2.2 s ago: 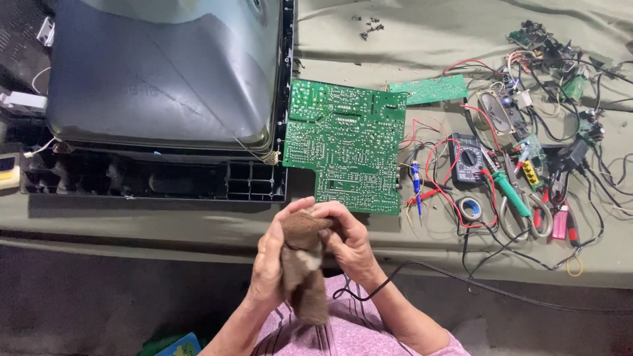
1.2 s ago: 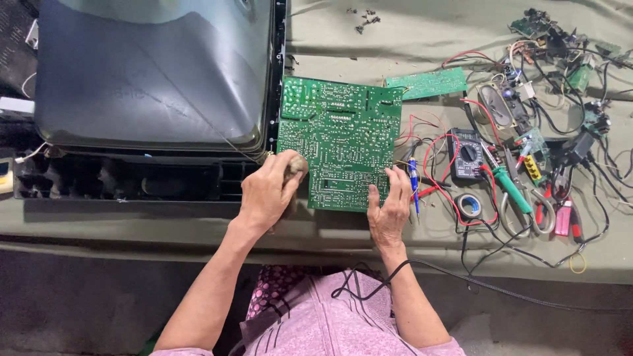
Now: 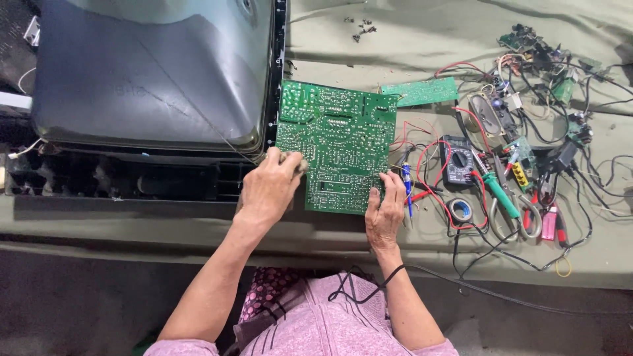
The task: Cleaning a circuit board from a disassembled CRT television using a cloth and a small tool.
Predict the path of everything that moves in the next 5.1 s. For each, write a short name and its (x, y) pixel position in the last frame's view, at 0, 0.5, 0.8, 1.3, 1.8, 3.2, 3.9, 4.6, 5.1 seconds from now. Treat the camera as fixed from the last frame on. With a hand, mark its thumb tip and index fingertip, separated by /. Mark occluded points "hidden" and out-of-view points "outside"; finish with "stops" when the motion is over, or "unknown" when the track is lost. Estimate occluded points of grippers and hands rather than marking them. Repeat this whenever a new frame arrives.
brown cloth: (299, 168) (303, 170) (305, 167) (305, 169) (302, 182) (327, 186) (336, 179) (345, 169) (371, 171)
left hand: (300, 175)/(300, 162) (302, 177)/(300, 162) (306, 175)/(302, 161) (308, 177)/(305, 163) (310, 184)/(307, 171) (327, 193)/(324, 185) (335, 189)/(332, 177) (345, 175)/(342, 165) (364, 174)/(365, 166)

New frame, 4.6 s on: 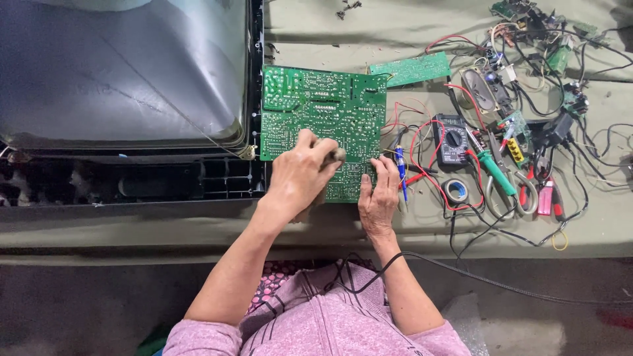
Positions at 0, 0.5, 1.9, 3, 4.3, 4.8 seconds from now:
brown cloth: (335, 158) (363, 158) (273, 153) (305, 139) (320, 132) (323, 131)
left hand: (335, 165)/(331, 154) (356, 161)/(357, 153) (274, 161)/(270, 145) (308, 140)/(308, 124) (317, 138)/(317, 128) (321, 138)/(321, 126)

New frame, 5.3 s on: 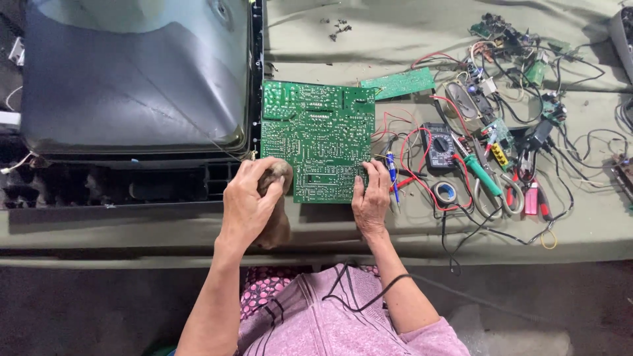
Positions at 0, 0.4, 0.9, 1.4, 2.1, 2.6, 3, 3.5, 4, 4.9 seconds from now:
brown cloth: (276, 198) (272, 211) (270, 214) (271, 215) (297, 170) (316, 133) (328, 127) (306, 112) (309, 104) (352, 170)
left hand: (281, 181)/(282, 162) (275, 191)/(276, 172) (274, 191)/(274, 174) (275, 193)/(275, 176) (303, 153)/(302, 139) (316, 137)/(315, 125) (326, 131)/(327, 123) (307, 114)/(308, 100) (310, 104)/(314, 93) (351, 156)/(349, 135)
right hand: (360, 176)/(364, 163) (360, 177)/(364, 163) (359, 176)/(363, 163) (360, 177)/(363, 163) (360, 178)/(364, 164) (361, 175)/(366, 160) (361, 172)/(364, 158) (353, 168)/(359, 154) (350, 162)/(357, 148) (353, 167)/(360, 144)

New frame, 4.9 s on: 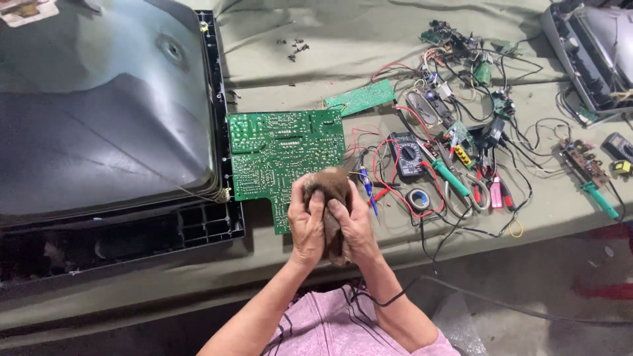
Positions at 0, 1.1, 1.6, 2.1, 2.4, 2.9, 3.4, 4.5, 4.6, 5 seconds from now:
brown cloth: (329, 203) (328, 202) (325, 202) (326, 196) (342, 159) (316, 144) (334, 143) (340, 120) (330, 125) (341, 125)
left hand: (326, 190)/(322, 169) (329, 190)/(339, 183) (330, 198)/(329, 176) (316, 190)/(313, 172) (270, 217)/(257, 199) (272, 216)/(261, 203) (275, 208)/(271, 216) stops
right hand: (330, 199)/(334, 174) (324, 220)/(346, 187) (337, 207)/(334, 183) (336, 192)/(327, 170) (348, 150)/(338, 129) (315, 133)/(307, 115) (336, 129)/(322, 120) (350, 129)/(343, 118) (337, 134)/(331, 121) (350, 132)/(340, 119)

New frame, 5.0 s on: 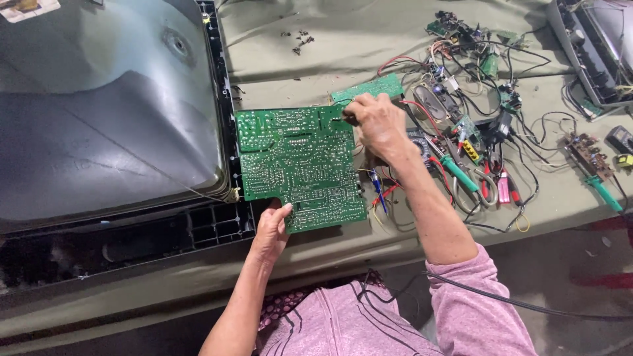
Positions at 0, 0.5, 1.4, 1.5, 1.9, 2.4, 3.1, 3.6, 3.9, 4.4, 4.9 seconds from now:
brown cloth: (353, 123) (357, 125) (350, 117) (329, 115) (326, 112) (313, 108) (330, 101) (341, 106) (326, 123) (339, 115) (343, 115)
right hand: (362, 130)/(353, 117) (364, 131)/(352, 117) (356, 118)/(342, 106) (341, 114)/(328, 114) (335, 108)/(331, 113) (322, 107)/(320, 115) (339, 102)/(334, 107) (349, 110)/(345, 115) (337, 124)/(333, 133) (355, 126)/(345, 124) (359, 126)/(345, 124)

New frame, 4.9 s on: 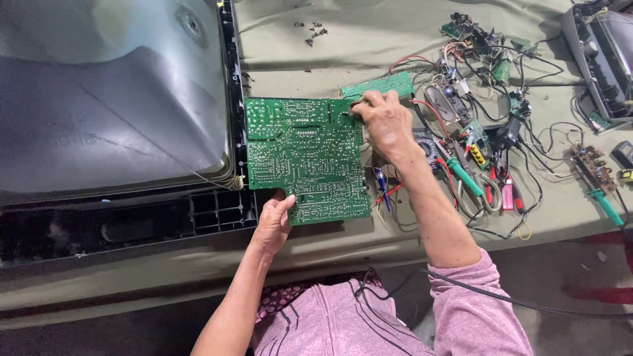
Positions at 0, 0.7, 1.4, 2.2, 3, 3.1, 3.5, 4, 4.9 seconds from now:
brown cloth: (356, 109) (389, 138) (358, 168) (352, 181) (351, 179) (347, 183) (329, 200) (359, 199) (334, 249)
left hand: (293, 199)/(285, 207) (295, 196)/(287, 203) (293, 216)/(289, 196) (298, 211)/(296, 193) (299, 211)/(297, 192) (298, 210)/(297, 192) (299, 210)/(298, 192) (303, 210)/(302, 191) (301, 272)/(289, 236)
right hand: (371, 122)/(357, 118) (395, 134)/(384, 117) (359, 163)/(348, 142) (352, 178)/(333, 160) (352, 178)/(333, 162) (351, 182)/(330, 166) (333, 200)/(311, 187) (360, 199)/(344, 179) (334, 256)/(331, 221)

